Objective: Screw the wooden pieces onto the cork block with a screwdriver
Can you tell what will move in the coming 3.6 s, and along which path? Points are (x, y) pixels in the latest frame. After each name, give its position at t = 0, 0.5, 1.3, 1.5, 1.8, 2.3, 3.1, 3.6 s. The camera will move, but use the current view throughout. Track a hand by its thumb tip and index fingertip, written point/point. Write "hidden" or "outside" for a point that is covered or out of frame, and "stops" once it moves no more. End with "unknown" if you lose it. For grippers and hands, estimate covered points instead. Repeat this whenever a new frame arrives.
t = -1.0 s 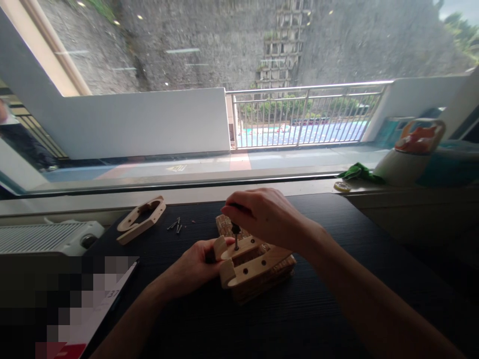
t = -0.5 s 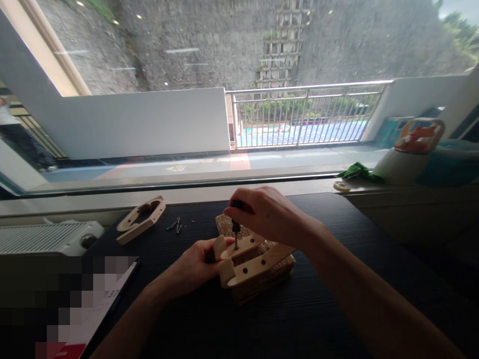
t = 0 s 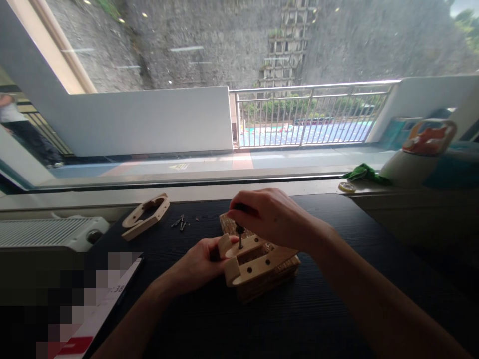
left hand: (242, 261)/(246, 253) (237, 265)/(243, 257) (146, 262)/(160, 236) (93, 314)/(107, 294) (86, 283)/(100, 264) (45, 336)/(70, 324) outside (25, 321)/(61, 293)

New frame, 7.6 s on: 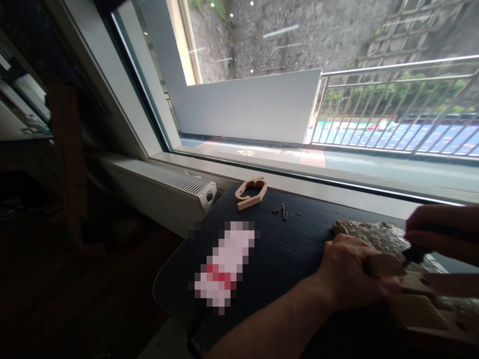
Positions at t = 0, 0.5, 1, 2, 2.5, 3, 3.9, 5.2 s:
black-handled screwdriver: hidden hidden hidden (456, 257) (457, 254) (467, 259) (476, 267) outside
left hand: (407, 288)/(390, 275) (407, 286)/(393, 275) (405, 286)/(395, 274) (404, 287)/(404, 279) (404, 289)/(407, 274) (396, 294)/(404, 273) (403, 301)/(405, 277) (412, 305)/(409, 278)

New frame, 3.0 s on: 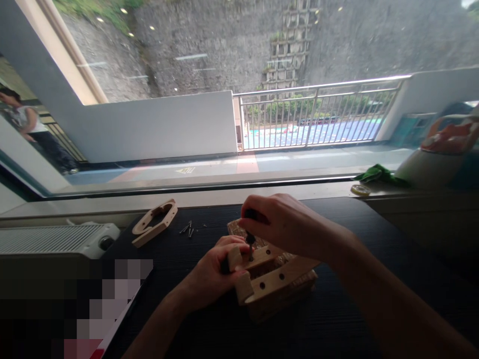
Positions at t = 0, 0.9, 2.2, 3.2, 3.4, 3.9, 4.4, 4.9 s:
right hand: (243, 223)/(250, 223) (247, 227)/(245, 232) (248, 225)/(251, 228) (250, 227)/(247, 228) (247, 226)/(251, 229) (251, 225)/(249, 231) (248, 225)/(248, 229) (245, 221)/(252, 226)

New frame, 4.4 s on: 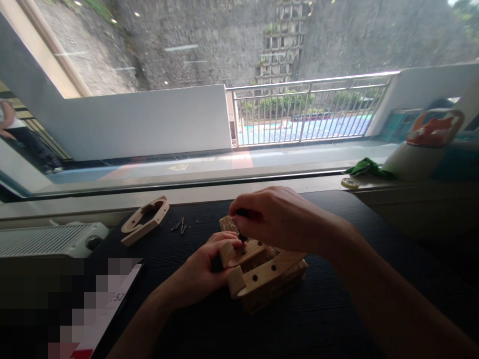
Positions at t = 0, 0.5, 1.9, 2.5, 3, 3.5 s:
right hand: (238, 218)/(238, 223) (235, 214)/(243, 219) (240, 221)/(236, 224) (234, 222)/(236, 223) (230, 220)/(238, 221) (235, 214)/(241, 213)

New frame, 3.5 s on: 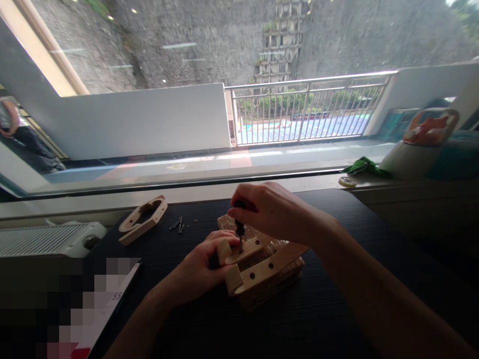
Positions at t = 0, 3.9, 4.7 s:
smartphone: (97, 311) (79, 323) (91, 331)
left hand: (237, 268)/(243, 245) (100, 329)/(71, 292) (110, 327)/(90, 285)
right hand: (232, 213)/(238, 212) (242, 217)/(251, 212) (232, 213)/(243, 217)

